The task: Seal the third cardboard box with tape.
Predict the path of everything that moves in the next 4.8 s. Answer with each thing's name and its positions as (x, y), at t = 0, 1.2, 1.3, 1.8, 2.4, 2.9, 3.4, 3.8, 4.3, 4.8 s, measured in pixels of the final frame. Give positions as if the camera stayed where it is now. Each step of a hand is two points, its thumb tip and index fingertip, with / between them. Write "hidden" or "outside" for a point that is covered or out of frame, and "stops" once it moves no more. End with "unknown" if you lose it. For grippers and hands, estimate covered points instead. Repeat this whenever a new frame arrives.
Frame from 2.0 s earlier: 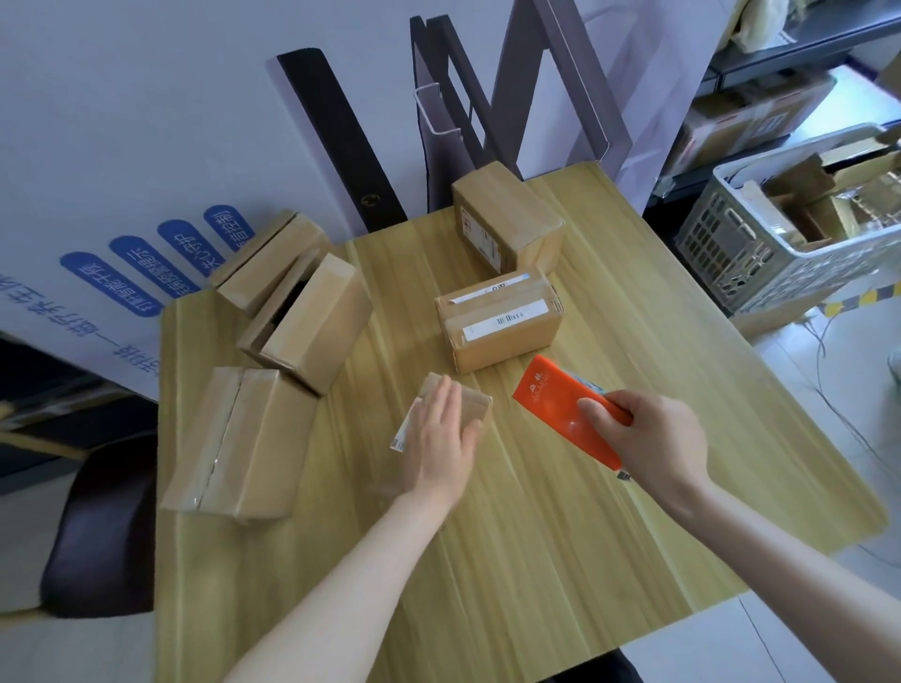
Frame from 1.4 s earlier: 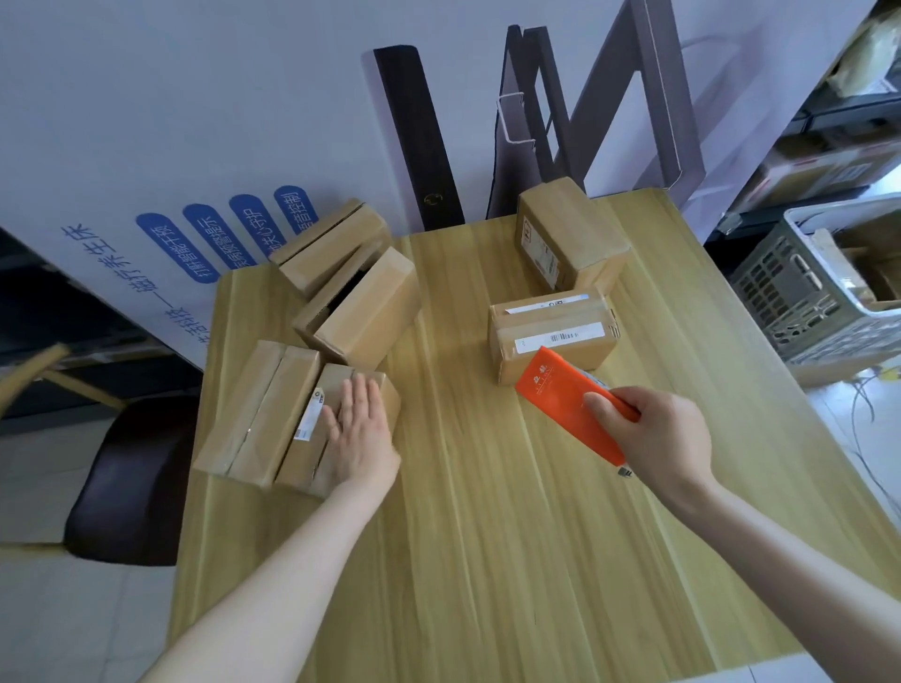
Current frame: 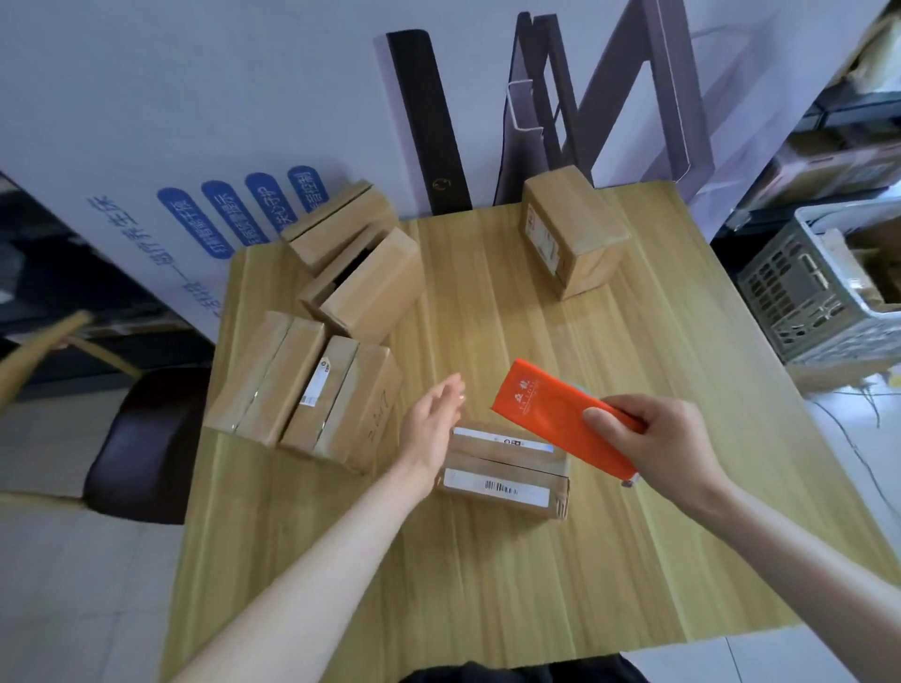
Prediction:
orange tape dispenser: (566, 418) (571, 493) (578, 491) (553, 470) (551, 462) (547, 464) (511, 450) (518, 458) (585, 494) (619, 511)
cardboard box with two white label strips: (504, 469) (504, 469) (504, 469) (504, 469) (504, 469) (504, 469) (466, 450) (467, 450) (473, 450) (477, 449)
left hand: (464, 383)/(464, 377) (399, 429)/(404, 424) (409, 430)/(408, 427) (409, 434)/(406, 433) (429, 438)/(430, 436) (413, 430)/(426, 451) (414, 409)/(405, 394) (482, 396)/(487, 398) (489, 401)/(475, 419) (487, 399)/(473, 419)
right hand: (588, 413)/(589, 422) (584, 483)/(591, 499) (585, 476)/(603, 500) (552, 447)/(586, 468) (550, 437)/(578, 457) (548, 441)/(571, 460) (518, 432)/(543, 453) (530, 443)/(550, 471) (595, 481)/(609, 501) (629, 499)/(653, 528)

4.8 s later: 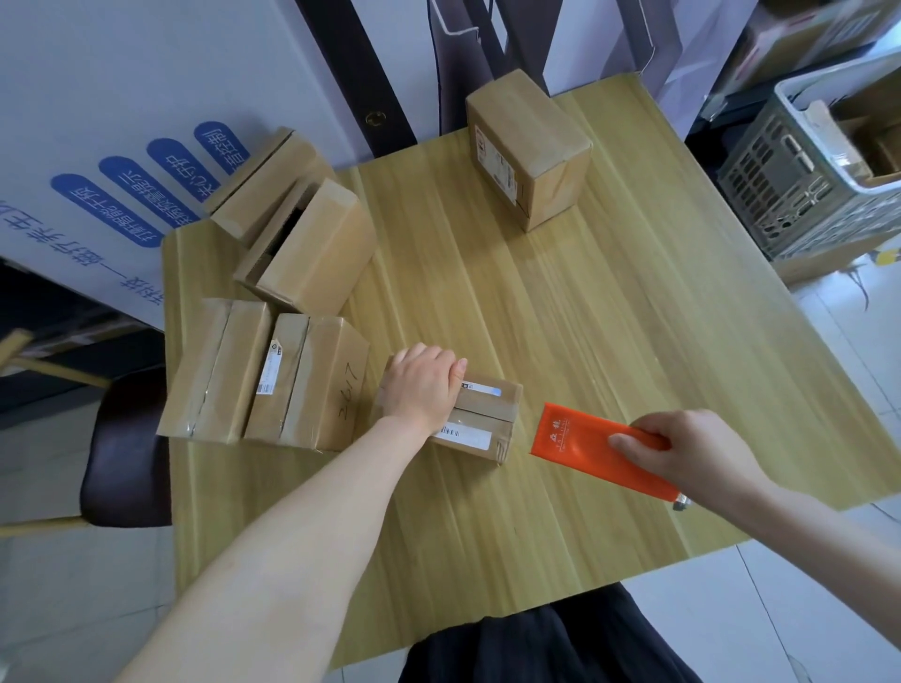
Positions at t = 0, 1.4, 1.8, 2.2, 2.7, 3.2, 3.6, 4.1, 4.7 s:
orange tape dispenser: (605, 451) (560, 391) (545, 361) (543, 370) (535, 391) (513, 385) (534, 402) (624, 394) (593, 383)
cardboard box with two white label strips: (450, 410) (435, 419) (458, 453) (468, 467) stops
left hand: (455, 354)/(445, 378) (445, 376)/(423, 392) (426, 399)/(416, 415) (428, 340)/(449, 344) (468, 342)/(473, 345) (451, 347)/(451, 342) (409, 346)/(408, 342) (428, 370)/(426, 361) (430, 377)/(428, 369)
right hand: (615, 436)/(642, 462) (575, 367)/(596, 404) (572, 347)/(569, 369) (572, 358)/(571, 379) (564, 373)/(558, 385) (525, 369)/(538, 395) (550, 385)/(570, 413) (623, 366)/(660, 395) (586, 354)/(621, 372)

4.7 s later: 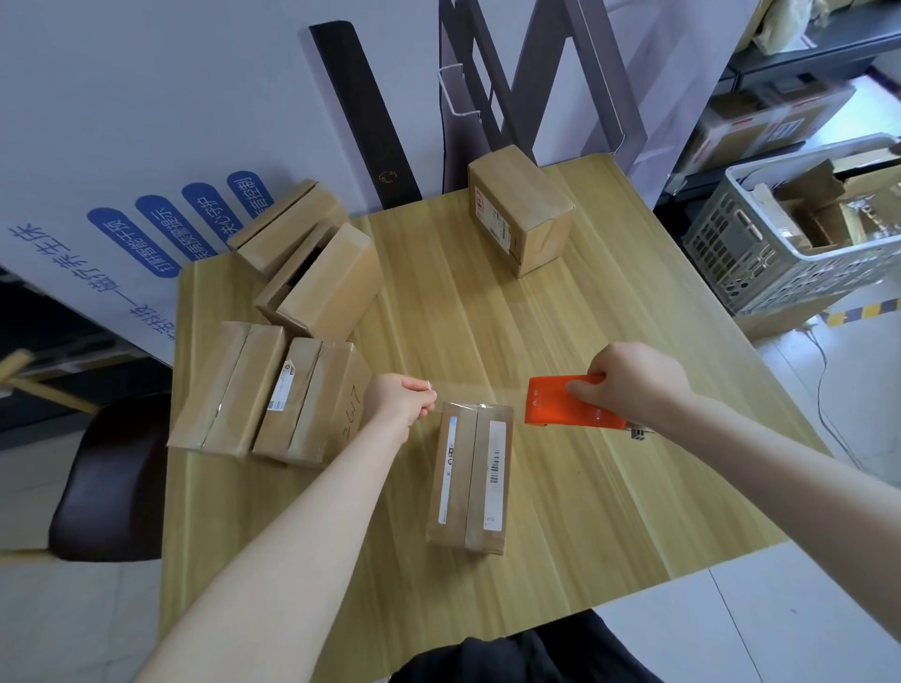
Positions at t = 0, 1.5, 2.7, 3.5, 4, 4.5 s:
orange tape dispenser: (579, 403) (543, 400) (530, 391) (531, 411) stops
cardboard box with two white label strips: (472, 475) (472, 474) (481, 436) (490, 432) stops
left hand: (431, 399)/(430, 391) (501, 428)/(500, 399) (436, 391)/(443, 395) (438, 469)/(433, 411) (436, 448)/(412, 458) (437, 451)/(408, 461)
right hand: (573, 377)/(602, 394) (534, 371)/(558, 385) (536, 374)/(559, 395) (540, 397)/(558, 424) stops

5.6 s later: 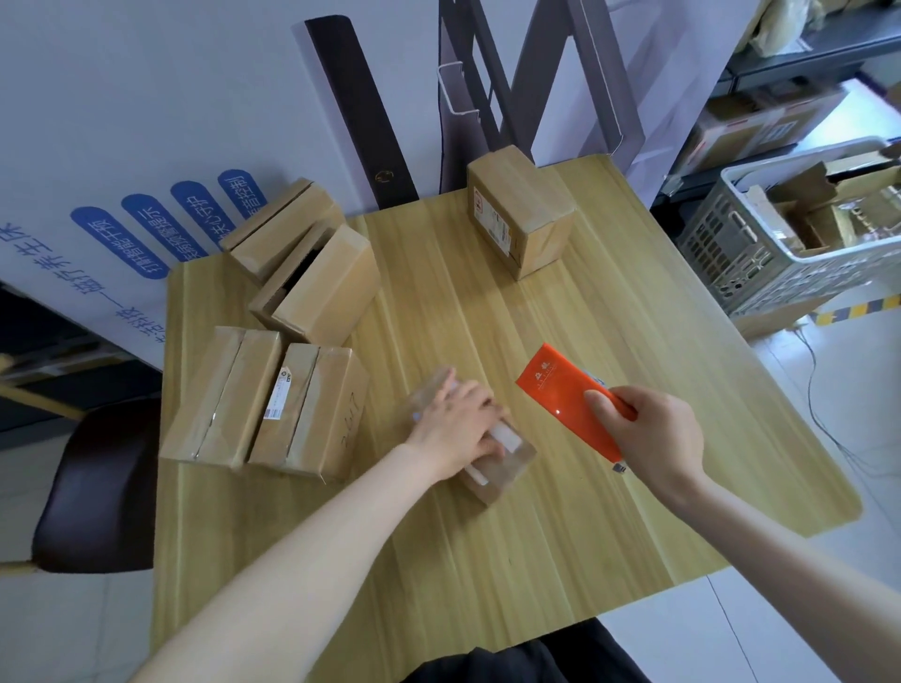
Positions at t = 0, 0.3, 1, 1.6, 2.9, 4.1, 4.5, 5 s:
orange tape dispenser: (576, 401) (574, 405) (552, 401) (553, 405) (545, 398) (576, 397) (556, 396) (545, 396)
cardboard box with two white label strips: (472, 437) (433, 469) (463, 456) stops
left hand: (503, 445)/(501, 413) (453, 420)/(422, 433) (480, 407)/(430, 381) (470, 352)/(486, 367) (428, 361)/(437, 355) (425, 388)/(421, 375) (431, 387)/(441, 385) (434, 385)/(445, 414)
right hand: (593, 392)/(598, 419) (591, 396)/(600, 423) (567, 391)/(577, 416) (573, 392)/(574, 405) (559, 388)/(577, 407) (575, 373)/(605, 391) (555, 372)/(579, 386) (550, 371)/(573, 389)

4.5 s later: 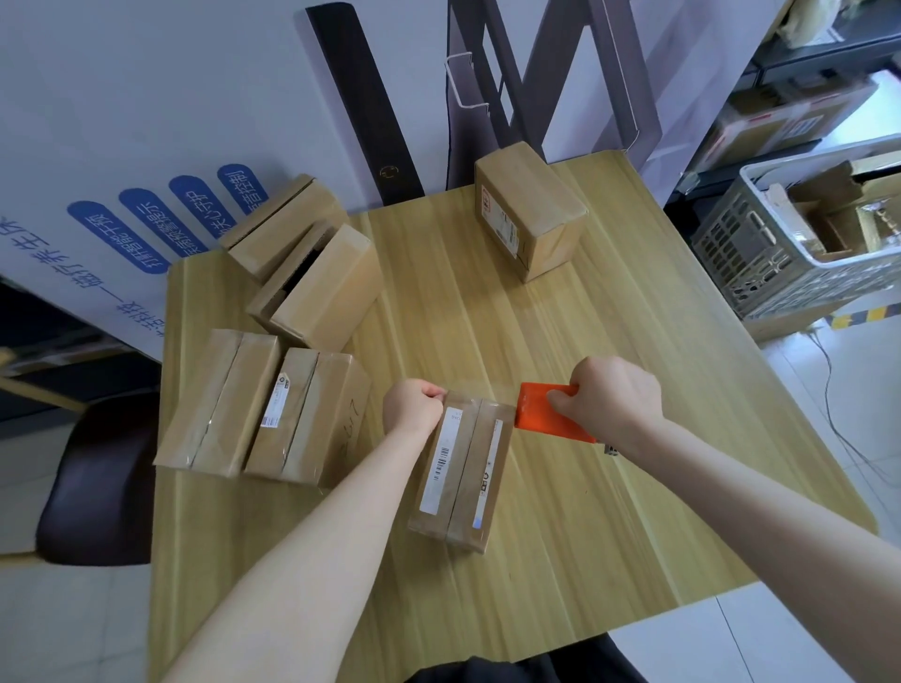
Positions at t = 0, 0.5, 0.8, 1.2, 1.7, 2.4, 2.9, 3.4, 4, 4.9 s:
orange tape dispenser: (563, 413) (551, 413) (545, 413) (550, 421) (550, 422) (550, 432) (540, 425) (537, 429) (563, 412) (613, 396)
cardboard box with two white label strips: (462, 470) (463, 473) (464, 472) (468, 472) (514, 458) (509, 461) (514, 464) (508, 467) (521, 468) (513, 439)
left hand: (433, 396)/(444, 393) (437, 396)/(447, 426) (442, 395)/(442, 421) (432, 402)/(441, 425) (438, 419)/(423, 397) (492, 390)/(492, 372) (449, 404)/(461, 398) (436, 455)/(440, 439) (447, 460)/(438, 396) (552, 474)/(533, 404)
right hand: (563, 387)/(588, 404) (558, 386)/(582, 407) (542, 379)/(556, 399) (554, 403)/(578, 426) (564, 408)/(581, 436) (568, 426)/(582, 460) (554, 420)/(574, 445) (552, 426)/(576, 452) (586, 404)/(592, 438) (639, 390)/(635, 429)

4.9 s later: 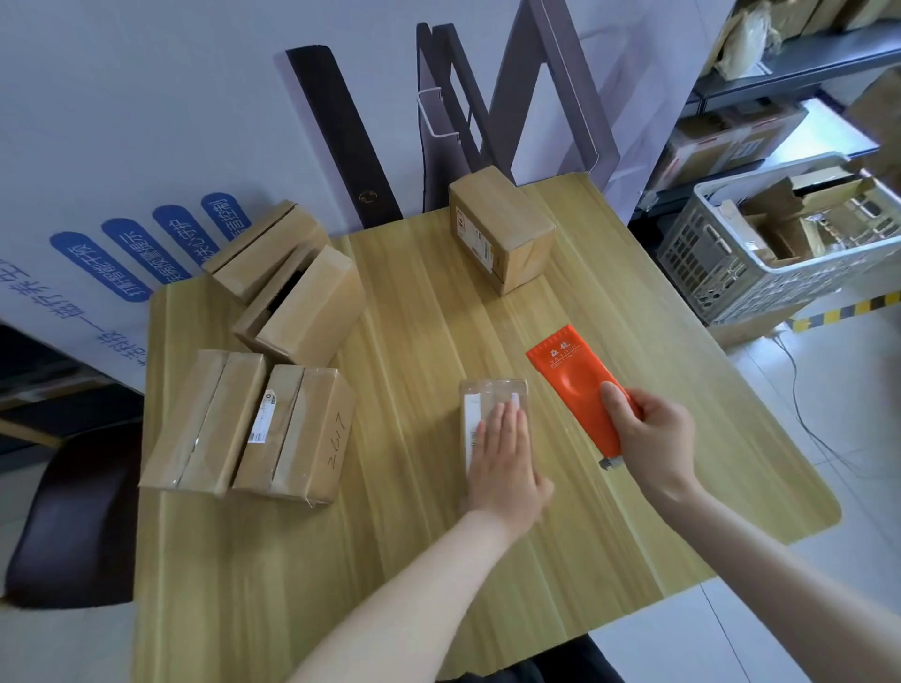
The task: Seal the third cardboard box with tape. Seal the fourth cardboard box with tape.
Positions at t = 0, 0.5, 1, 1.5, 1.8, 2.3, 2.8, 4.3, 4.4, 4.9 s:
orange tape dispenser: (584, 391) (548, 385) (591, 281) (625, 263) (631, 261) (593, 306) (587, 385) (602, 383) (604, 372) (602, 350)
cardboard box with two white label strips: (496, 442) (359, 435) (349, 424) stops
taller cardboard box with side shipping label: (501, 228) (501, 228) (501, 228) (501, 215) (509, 242) (478, 359) (532, 431) (568, 456) stops
left hand: (534, 472)/(513, 407) (390, 450)/(376, 394) (506, 289)/(495, 259) (545, 215)/(503, 198) (538, 261)/(520, 221) (484, 369)/(482, 339) (562, 440)/(533, 386) (511, 373)/(542, 382) (516, 374)/(539, 380) (523, 384)/(552, 422)
right hand: (607, 384)/(607, 421) (568, 376)/(569, 409) (609, 270)/(606, 302) (642, 258)/(635, 278) (648, 258)/(640, 274) (615, 300)/(607, 322) (612, 373)/(614, 406) (619, 349)/(622, 396) (622, 339)/(617, 378) (622, 315)/(618, 354)

